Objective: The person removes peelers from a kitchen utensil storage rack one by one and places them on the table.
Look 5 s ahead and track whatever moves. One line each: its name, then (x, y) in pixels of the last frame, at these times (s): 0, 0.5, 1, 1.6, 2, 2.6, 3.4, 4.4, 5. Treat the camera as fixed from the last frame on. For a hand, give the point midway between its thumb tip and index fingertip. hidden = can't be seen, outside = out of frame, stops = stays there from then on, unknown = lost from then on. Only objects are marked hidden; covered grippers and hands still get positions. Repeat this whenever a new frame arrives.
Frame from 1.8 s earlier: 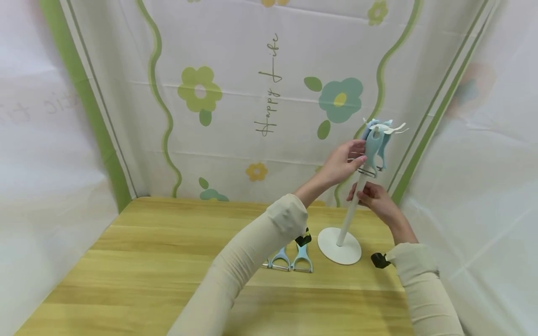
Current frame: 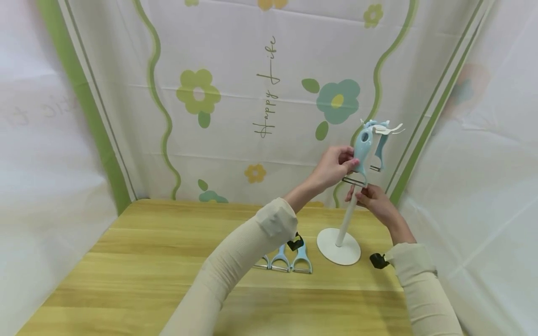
pale teal peeler: (360, 157) (337, 171) (315, 185) (299, 197) (292, 203) (280, 209) (259, 221) (244, 241) (242, 246)
left hand: (362, 161) (339, 176) (316, 190) (300, 201) (294, 207) (281, 214) (259, 225) (242, 244) (239, 250)

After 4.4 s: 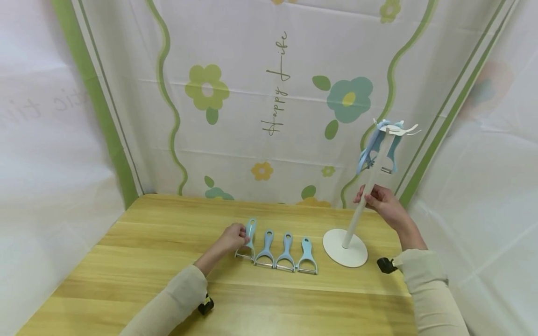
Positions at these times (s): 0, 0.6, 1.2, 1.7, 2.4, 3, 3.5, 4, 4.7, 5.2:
left hand: (247, 242) (244, 248) (244, 248) (246, 235) (250, 233) (255, 232) (259, 232) (265, 231) (301, 213) (349, 185)

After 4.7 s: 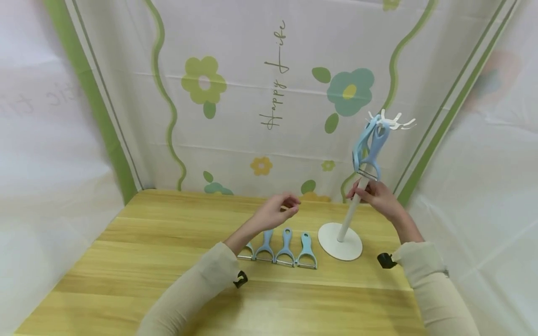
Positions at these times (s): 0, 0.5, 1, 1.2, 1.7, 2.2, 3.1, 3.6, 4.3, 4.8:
periwinkle blue peeler: (372, 154) (372, 154) (374, 155) (375, 154) (372, 156) (371, 149) (349, 161) (336, 171) (306, 180) (286, 186)
left hand: (300, 208) (348, 180) (371, 151) (375, 150) (376, 158) (376, 152) (353, 166) (337, 174) (309, 184) (290, 191)

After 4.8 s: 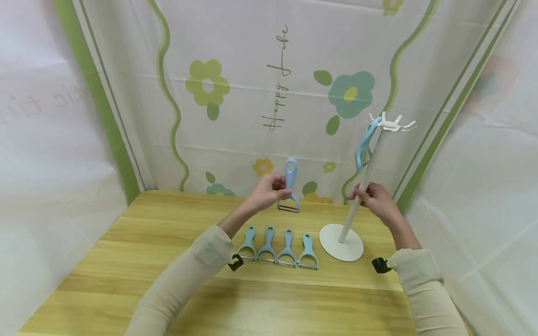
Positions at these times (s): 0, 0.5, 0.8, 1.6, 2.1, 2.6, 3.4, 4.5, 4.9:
periwinkle blue peeler: (289, 186) (273, 195) (263, 202) (241, 217) (234, 225) (230, 235) (230, 240) stops
left hand: (292, 192) (275, 202) (265, 208) (241, 222) (232, 232) (228, 241) (226, 245) (228, 229) (242, 223)

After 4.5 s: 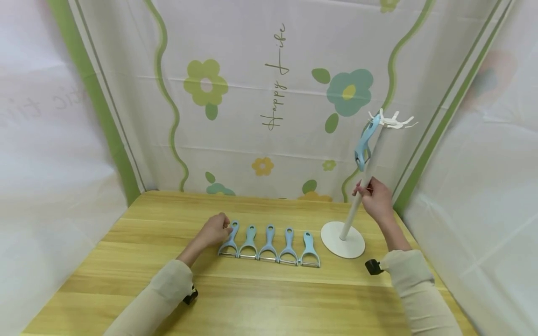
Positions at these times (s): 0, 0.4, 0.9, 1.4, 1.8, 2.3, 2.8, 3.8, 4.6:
light blue peeler: (362, 145) (362, 145) (362, 145) (362, 145) (362, 145) (374, 149) (374, 148) (351, 154) (323, 169)
left hand: (229, 229) (242, 222) (285, 209) (330, 179) (356, 156) (373, 144) (375, 149) (350, 159) (323, 174)

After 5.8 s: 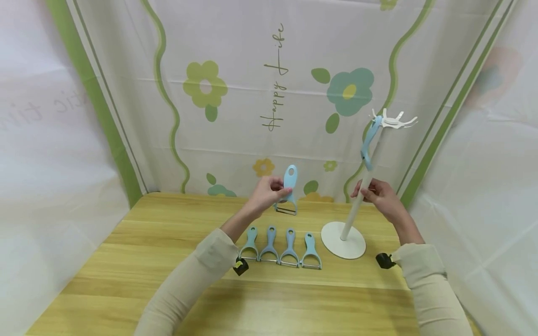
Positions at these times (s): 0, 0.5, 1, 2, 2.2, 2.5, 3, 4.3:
light blue peeler: (288, 190) (278, 196) (268, 202) (246, 218) (241, 221) (233, 224) (221, 227) (212, 240)
left hand: (292, 192) (281, 198) (270, 204) (246, 219) (241, 222) (233, 225) (221, 228) (207, 240)

